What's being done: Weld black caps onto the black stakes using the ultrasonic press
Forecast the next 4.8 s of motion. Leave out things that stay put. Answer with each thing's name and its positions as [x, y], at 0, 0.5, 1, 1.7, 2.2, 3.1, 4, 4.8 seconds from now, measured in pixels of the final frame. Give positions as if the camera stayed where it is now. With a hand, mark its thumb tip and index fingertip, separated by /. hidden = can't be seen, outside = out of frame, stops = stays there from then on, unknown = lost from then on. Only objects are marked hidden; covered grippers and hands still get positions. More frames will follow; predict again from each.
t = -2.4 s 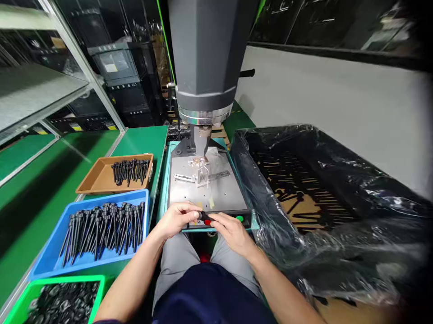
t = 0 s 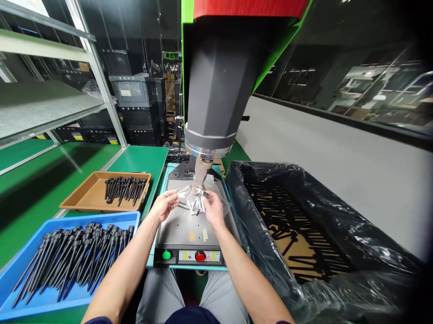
left hand: [179, 194]/[176, 192] [178, 191]/[175, 189] [177, 192]/[175, 188] [179, 190]/[173, 183] [179, 193]/[173, 187] [176, 193]/[170, 189] [164, 194]/[156, 190] [163, 251]/[159, 236]

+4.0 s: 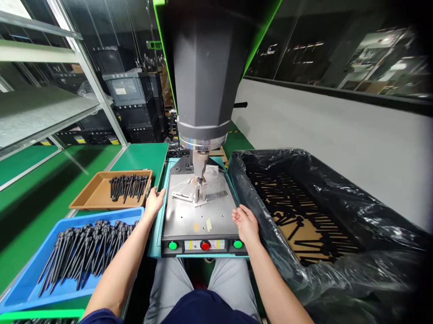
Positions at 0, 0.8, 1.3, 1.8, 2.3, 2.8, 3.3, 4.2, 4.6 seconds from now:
black stake with cap: [200, 184] [200, 184] [200, 184] [200, 184] [200, 184] [200, 184] [200, 184] [201, 182] [201, 203]
clear plastic film: [198, 185] [198, 185] [198, 185] [198, 185] [198, 185] [197, 187] [196, 187] [191, 186] [191, 191]
left hand: [165, 189]/[158, 186] [169, 244]/[164, 230] [169, 244]/[164, 230] [177, 216]/[172, 206] [179, 191]/[180, 188] [179, 191]/[178, 187] [178, 188]/[178, 182] [180, 188]/[179, 182] [179, 196]/[177, 191]
right hand: [236, 208]/[239, 206] [240, 245]/[247, 232] [240, 244]/[247, 232] [241, 240]/[246, 232] [206, 253]/[200, 245] unknown

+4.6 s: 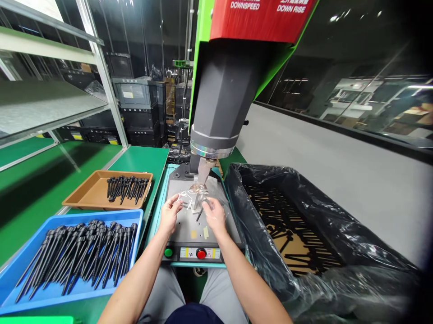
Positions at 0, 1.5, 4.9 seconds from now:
black stake with cap: [202, 208] [184, 230] hidden
left hand: [182, 200]/[179, 195] [187, 244]/[188, 241] [178, 239]/[177, 235]
right hand: [203, 202]/[204, 200] [185, 237]/[184, 221] [273, 277]/[268, 272]

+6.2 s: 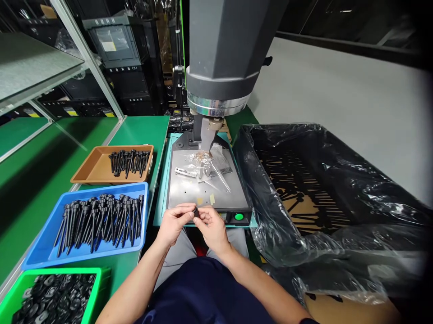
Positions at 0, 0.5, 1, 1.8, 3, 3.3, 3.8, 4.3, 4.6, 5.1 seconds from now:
clear plastic film: [206, 163] [206, 163] [206, 163] [203, 165] [200, 164] [199, 162] [203, 148] [202, 152] [202, 155] [201, 157]
black stake: [197, 214] [203, 213] [223, 217] [203, 186] [206, 163] [206, 158] stops
black round cap: [196, 211] [203, 209] [221, 199] hidden hidden [206, 155] stops
left hand: [195, 214]/[194, 209] [202, 214]/[203, 207] [204, 187]/[205, 188] [198, 181]/[195, 172] [196, 178]/[188, 167] [193, 178]/[185, 166] [189, 161]/[178, 150] [190, 162]/[179, 152] [191, 164]/[180, 153] [189, 164]/[181, 155]
right hand: [194, 219]/[197, 213] [201, 215]/[200, 207] [221, 197]/[218, 196] [201, 183]/[198, 178] unknown

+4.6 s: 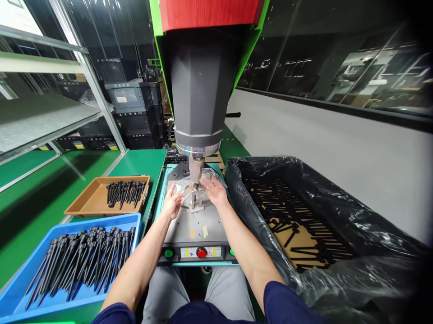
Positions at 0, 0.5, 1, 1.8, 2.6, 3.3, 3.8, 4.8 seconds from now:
clear plastic film: [195, 185] [194, 187] [197, 190] [203, 192] stops
left hand: [183, 194]/[175, 184] [182, 193]/[175, 185] [182, 192]/[178, 188] [189, 202]/[187, 201] [195, 206]/[194, 207] [197, 210]/[196, 213] [162, 241]/[157, 232] [166, 252]/[161, 236]
right hand: [214, 179]/[213, 177] [213, 182]/[211, 181] [208, 195]/[209, 192] [212, 206]/[211, 203] [212, 209]/[211, 206] [212, 209]/[211, 207] [231, 232]/[232, 224] [236, 252]/[240, 236]

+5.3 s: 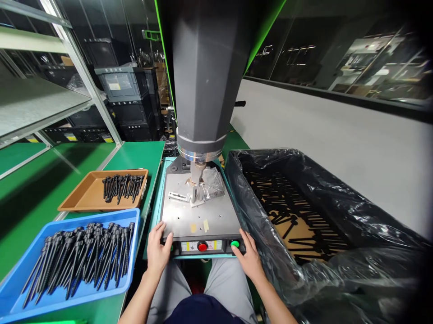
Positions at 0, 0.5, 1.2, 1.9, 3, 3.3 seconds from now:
clear plastic film: [204, 186] [205, 187] [202, 186] [196, 185] [198, 188] [198, 188]
black stake: [197, 185] [197, 185] [197, 185] [198, 181] [200, 229] [197, 235]
black round cap: [197, 180] [197, 180] [197, 180] [199, 178] [202, 224] [196, 218]
left hand: [171, 234]/[167, 224] [193, 199]/[187, 195] [196, 196]/[192, 192] [195, 193]/[186, 182] [202, 238]/[200, 227] [201, 238]/[201, 236]
right hand: [236, 244]/[240, 229] [236, 243]/[239, 229] [199, 203]/[198, 196] [197, 180]/[196, 176] [196, 229]/[201, 222] [196, 227]/[196, 216]

